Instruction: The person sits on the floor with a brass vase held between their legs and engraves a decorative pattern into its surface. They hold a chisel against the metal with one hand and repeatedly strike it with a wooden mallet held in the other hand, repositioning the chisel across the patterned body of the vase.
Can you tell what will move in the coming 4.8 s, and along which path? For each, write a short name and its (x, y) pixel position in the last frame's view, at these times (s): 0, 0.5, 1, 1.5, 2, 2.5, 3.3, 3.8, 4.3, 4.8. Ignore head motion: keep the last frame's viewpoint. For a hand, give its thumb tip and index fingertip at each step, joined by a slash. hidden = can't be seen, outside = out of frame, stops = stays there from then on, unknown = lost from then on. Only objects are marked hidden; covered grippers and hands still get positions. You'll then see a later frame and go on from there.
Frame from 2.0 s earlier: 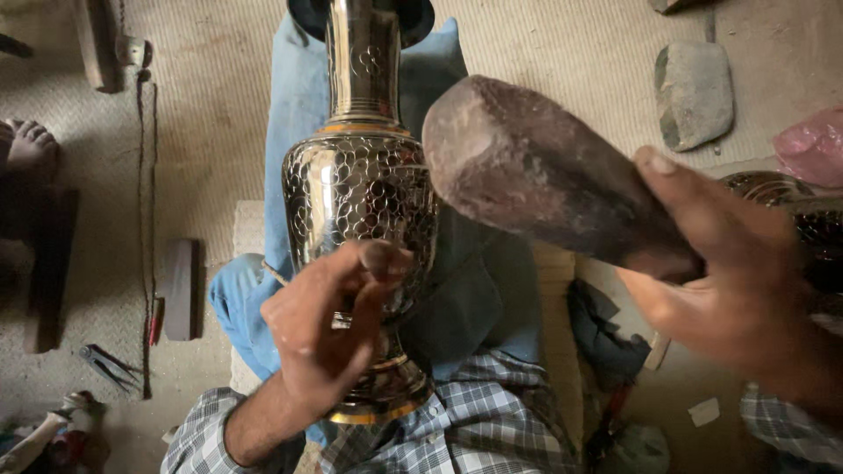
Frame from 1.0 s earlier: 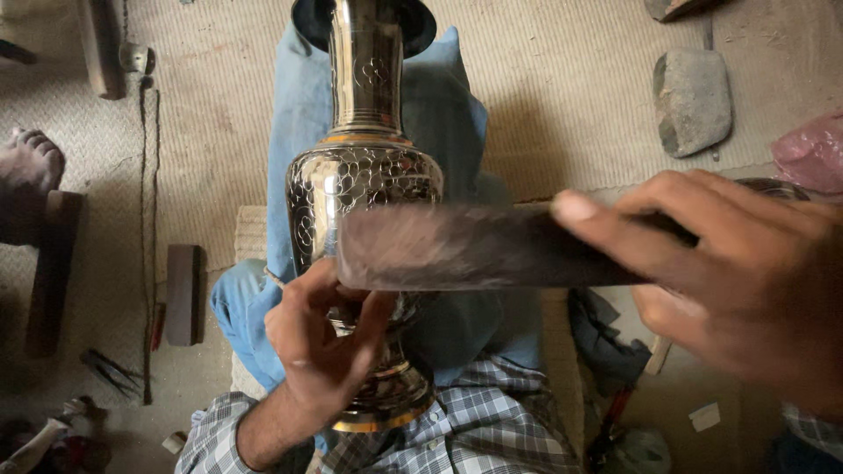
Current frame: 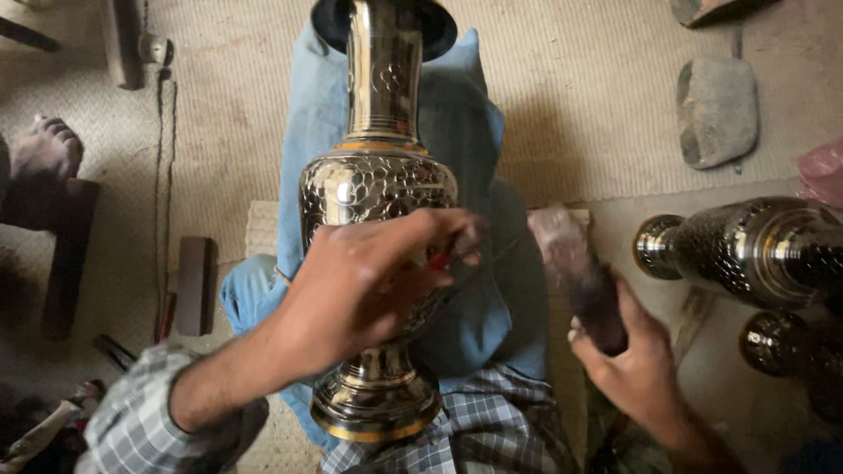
dark wooden mallet: (580, 279) (626, 341) (620, 363) (649, 326) (571, 244) (598, 159) (487, 261) (506, 256) (593, 275) (701, 362)
chisel with red band: (445, 258) (495, 310) (496, 317) (496, 306) (473, 254) (403, 266) (352, 326) (333, 287) (458, 257) (477, 274)
left hand: (428, 283)/(464, 227) (458, 329)/(534, 317) (464, 335)/(539, 321) (460, 317)/(531, 297) (412, 292)/(481, 228) (396, 281)/(401, 242) (392, 301)/(356, 277) (374, 303)/(265, 275) (433, 262)/(489, 225) (434, 286)/(513, 253)
right hand: (576, 330)/(606, 269) (548, 352)/(584, 341) (557, 337)/(577, 339) (555, 333)/(569, 332) (594, 289)/(619, 231) (628, 262)/(598, 171) (661, 270)/(523, 217) (663, 279)/(562, 214) (527, 314)/(551, 307) (620, 340)/(715, 323)

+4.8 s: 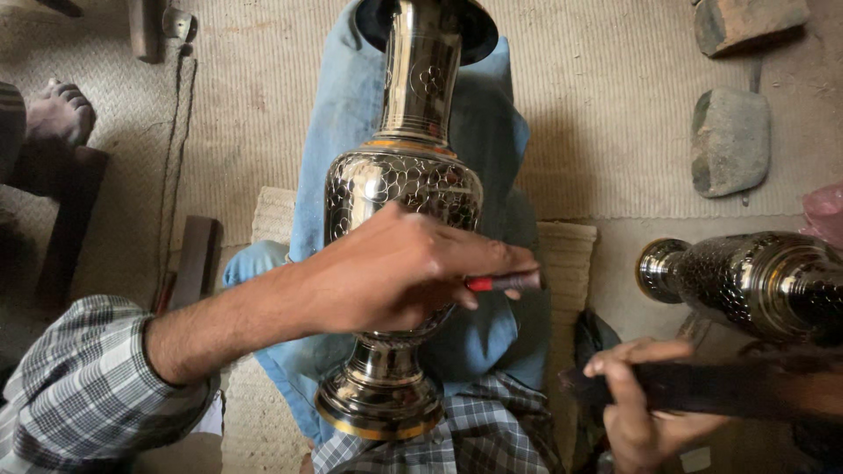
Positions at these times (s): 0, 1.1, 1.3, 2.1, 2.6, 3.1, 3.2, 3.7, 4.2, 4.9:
dark wooden mallet: (705, 388) (579, 358) (602, 350) (616, 316) (652, 183) (555, 211) (567, 199) (637, 326) (709, 362) (708, 459)
chisel with red band: (498, 283) (507, 334) (508, 313) (511, 298) (450, 246) (416, 248) (375, 233) (336, 206) (488, 255) (496, 314)
left hand: (452, 291)/(537, 265) (464, 325)/(542, 347) (475, 328)/(544, 317) (460, 296)/(536, 285) (428, 276)/(453, 206) (416, 266)/(402, 212) (401, 255)/(373, 202) (351, 228)/(341, 180) (473, 277)/(522, 232) (462, 305)/(547, 319)
right hand: (626, 359)/(721, 351) (543, 361)/(577, 349) (557, 352)/(610, 339) (585, 340)/(626, 305) (632, 289)/(649, 212) (656, 272)/(612, 172) (651, 264)/(638, 158) (544, 313)/(584, 291) (582, 369)/(597, 373) (588, 424)/(594, 413)

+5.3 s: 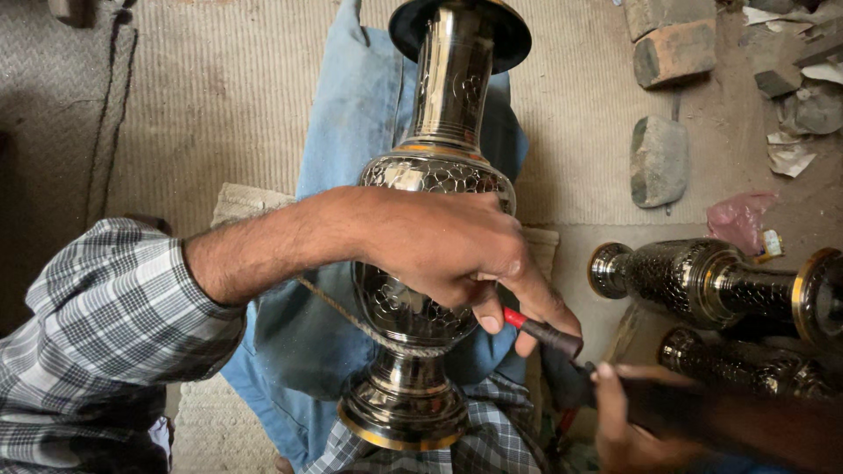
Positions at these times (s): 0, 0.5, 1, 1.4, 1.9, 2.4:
dark wooden mallet: (711, 415) (658, 358) (647, 299) (687, 184) (579, 180) (578, 173)
chisel with red band: (533, 328) (535, 314) (527, 284) (490, 249) (445, 233) (439, 232)
left hand: (496, 331)/(586, 343) (487, 322)/(569, 311) (451, 290)/(560, 258) (459, 270)/(514, 204) (445, 259)/(447, 193) (449, 254)/(432, 195)
right hand: (620, 370)/(637, 375) (592, 354)/(609, 348) (609, 333)/(618, 303) (627, 291)/(659, 215) (647, 249)/(609, 149) (654, 260)/(633, 148)

